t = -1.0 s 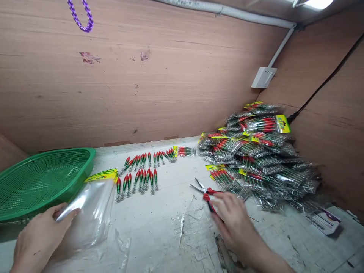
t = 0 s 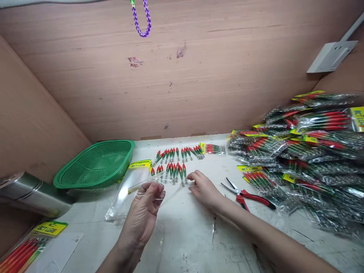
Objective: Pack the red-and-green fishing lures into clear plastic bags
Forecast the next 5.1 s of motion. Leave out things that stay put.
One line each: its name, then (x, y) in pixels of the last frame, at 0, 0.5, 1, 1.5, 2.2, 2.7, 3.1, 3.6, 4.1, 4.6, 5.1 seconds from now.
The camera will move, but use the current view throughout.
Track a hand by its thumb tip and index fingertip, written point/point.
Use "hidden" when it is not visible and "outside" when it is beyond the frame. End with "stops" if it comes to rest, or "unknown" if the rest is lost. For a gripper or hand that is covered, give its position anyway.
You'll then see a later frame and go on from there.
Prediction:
clear plastic bag with yellow header: (158, 187) (154, 201) (158, 203) (163, 201) (163, 203) (147, 196) (150, 198) (159, 200) (147, 193) (152, 197) (154, 198)
red-and-green fishing lure: (184, 172) (197, 183) (191, 198) (180, 203) (160, 203) (146, 194) (151, 194) (160, 201) (146, 193) (150, 195) (154, 197)
red-and-green fishing lure: (181, 173) (181, 173) (181, 173) (181, 173) (181, 173) (181, 173) (205, 188) (171, 194) (153, 189) (157, 190) (160, 192)
red-and-green fishing lure: (177, 171) (177, 171) (177, 171) (177, 171) (177, 171) (177, 171) (177, 171) (177, 171) (177, 171) (189, 174) hidden
left hand: (159, 186)/(153, 187) (160, 183)/(160, 186) (171, 191)/(172, 192) (178, 200)/(180, 198) (170, 191)/(181, 186) (147, 182)/(157, 173) (153, 182)/(163, 176) (165, 189)/(179, 185) (149, 182)/(160, 172) (154, 183)/(165, 175) (158, 185)/(168, 177)
right hand: (188, 187)/(188, 184) (208, 203)/(206, 200) (199, 226)/(189, 230) (203, 227)/(189, 229) (191, 233)/(178, 225) (185, 185)/(182, 185) (210, 197)/(207, 190) (189, 218)/(178, 215) (177, 183)/(177, 179) (189, 182)/(189, 181) unknown

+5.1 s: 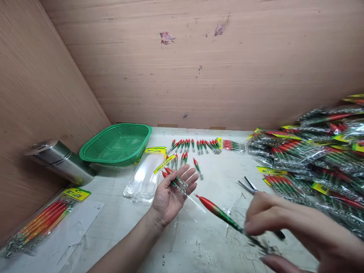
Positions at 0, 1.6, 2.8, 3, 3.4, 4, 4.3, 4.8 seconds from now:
clear plastic bag with yellow header: (177, 183) (181, 187) (160, 164) (164, 169) (171, 176) (181, 183) (182, 184) (184, 186)
red-and-green fishing lure: (172, 182) (175, 188) (155, 170) (157, 172) (165, 179) (175, 185) (175, 187) (177, 189)
red-and-green fishing lure: (176, 178) (178, 184) (159, 166) (161, 168) (168, 175) (178, 181) (179, 183) (181, 185)
red-and-green fishing lure: hidden (181, 181) (161, 162) (164, 165) (171, 171) (181, 178) (182, 180) (184, 182)
red-and-green fishing lure: (197, 167) (222, 219) (164, 159) (166, 160) (174, 167) (185, 174) (186, 175) (187, 177)
red-and-green fishing lure: (186, 159) (186, 159) (186, 159) (186, 156) (201, 169) (203, 189) (197, 182) (198, 181)
left hand: (178, 171)/(187, 165) (184, 174)/(192, 170) (163, 161)/(171, 153) (163, 161)/(171, 154) (173, 166)/(180, 160) (183, 173)/(191, 167) (183, 173)/(191, 168) (186, 175)/(194, 170)

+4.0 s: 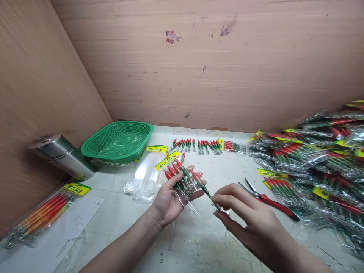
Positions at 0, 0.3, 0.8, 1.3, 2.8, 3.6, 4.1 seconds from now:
clear plastic bag with yellow header: (181, 182) (182, 183) (184, 185) (185, 185) (192, 190) (194, 194) (193, 196)
red-and-green fishing lure: (175, 184) (175, 186) (177, 188) (178, 188) (185, 193) (186, 198) (185, 198)
red-and-green fishing lure: (178, 180) (179, 182) (181, 184) (182, 184) (188, 189) (190, 195) (189, 196)
red-and-green fishing lure: (182, 177) (183, 179) (185, 181) (186, 182) (192, 186) (194, 192) (194, 194)
red-and-green fishing lure: (185, 173) (186, 174) (188, 176) (189, 178) (196, 183) (199, 190) (199, 191)
red-and-green fishing lure: (204, 188) (198, 182) (199, 181) (198, 181) (202, 182) (205, 188) (204, 188)
left hand: (184, 172)/(192, 167) (184, 172)/(192, 168) (186, 174)/(195, 170) (187, 176)/(195, 171) (195, 184)/(205, 181) (205, 196)/(210, 193) (206, 198)/(210, 197)
right hand: (222, 211)/(212, 207) (221, 209)/(209, 205) (216, 199)/(209, 195) (214, 202)/(209, 194) (222, 200)/(215, 197) (222, 217)/(216, 217) (221, 215)/(214, 217)

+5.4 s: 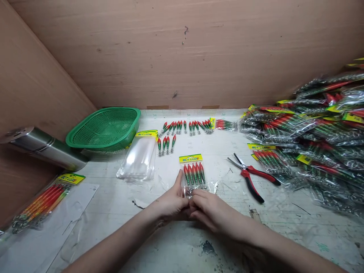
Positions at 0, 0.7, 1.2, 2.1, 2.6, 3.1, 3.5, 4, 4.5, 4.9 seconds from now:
red-and-green fishing lure: (195, 176) (194, 178) (196, 177) (197, 179) (197, 177) (198, 182) (199, 186) (197, 186) (198, 181) (194, 182)
red-and-green fishing lure: (198, 175) (198, 177) (200, 177) (201, 178) (201, 177) (203, 184) (204, 190) (202, 190) (201, 186) (195, 187)
red-and-green fishing lure: (202, 174) (202, 176) (204, 177) (205, 177) (206, 177) (207, 186) (209, 193) (207, 190) (204, 187) (199, 187)
left hand: (199, 206)/(180, 173) (176, 202)/(186, 188) (188, 195)/(188, 199) (189, 189)/(187, 197) (186, 181)/(181, 194) (187, 184)/(182, 193) (186, 206)/(188, 208) (185, 207)/(190, 207) (178, 207)/(181, 191) (169, 205)/(168, 191)
right hand: (194, 213)/(196, 215) (226, 205)/(215, 200) (214, 194)/(214, 200) (212, 188)/(213, 195) (212, 183)/(215, 189) (204, 182)/(193, 178) (205, 183)/(194, 177) (204, 213)/(204, 211) (211, 201)/(206, 199) (211, 200)/(198, 191)

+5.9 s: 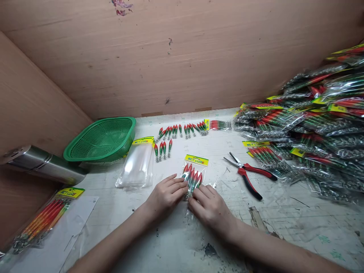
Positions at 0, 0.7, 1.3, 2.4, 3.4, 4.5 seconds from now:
clear plastic bag with yellow header: (193, 180) (188, 184) (189, 185) (183, 182) stops
red-and-green fishing lure: (185, 174) (178, 182) (178, 183) (174, 184) (172, 179) (174, 184)
red-and-green fishing lure: (189, 176) (183, 180) (182, 181) (178, 181) (176, 177) (177, 182)
red-and-green fishing lure: (192, 180) (186, 181) (186, 181) (182, 181) (181, 176) (181, 181)
red-and-green fishing lure: (195, 182) (191, 183) (191, 186) (187, 180) stops
red-and-green fishing lure: (198, 183) (196, 186) (196, 188) (191, 183) (189, 177) (188, 178)
left hand: (185, 192)/(190, 191) (194, 208)/(198, 196) (193, 201)/(196, 202) (189, 197)/(193, 199) (182, 195)/(190, 182) (175, 196)/(175, 202)
right hand: (192, 199)/(193, 206) (200, 204)/(202, 210) (203, 208)/(206, 216) (196, 199)/(201, 206) (193, 192)/(196, 196) (197, 189)/(199, 196)

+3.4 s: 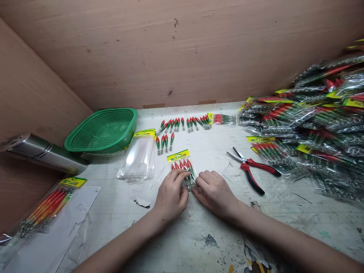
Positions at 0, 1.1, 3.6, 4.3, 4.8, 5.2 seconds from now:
clear plastic bag with yellow header: (183, 172) (184, 174) (266, 149) stops
clear plastic bag with yellow header: (138, 155) (138, 155) (133, 156) (179, 158) (138, 164) (149, 166)
red-and-green fishing lure: (172, 140) (172, 140) (172, 140) (172, 140) (172, 139) (187, 177)
left hand: (184, 188)/(192, 175) (177, 189)/(177, 194) (115, 156)/(112, 163) (183, 169)/(179, 173) (146, 158)/(141, 154) (157, 161)/(154, 162)
right hand: (196, 185)/(198, 189) (199, 182)/(201, 189) (229, 156)/(228, 158) (198, 158)/(193, 175) (165, 147)/(167, 145) (204, 190)/(198, 187)

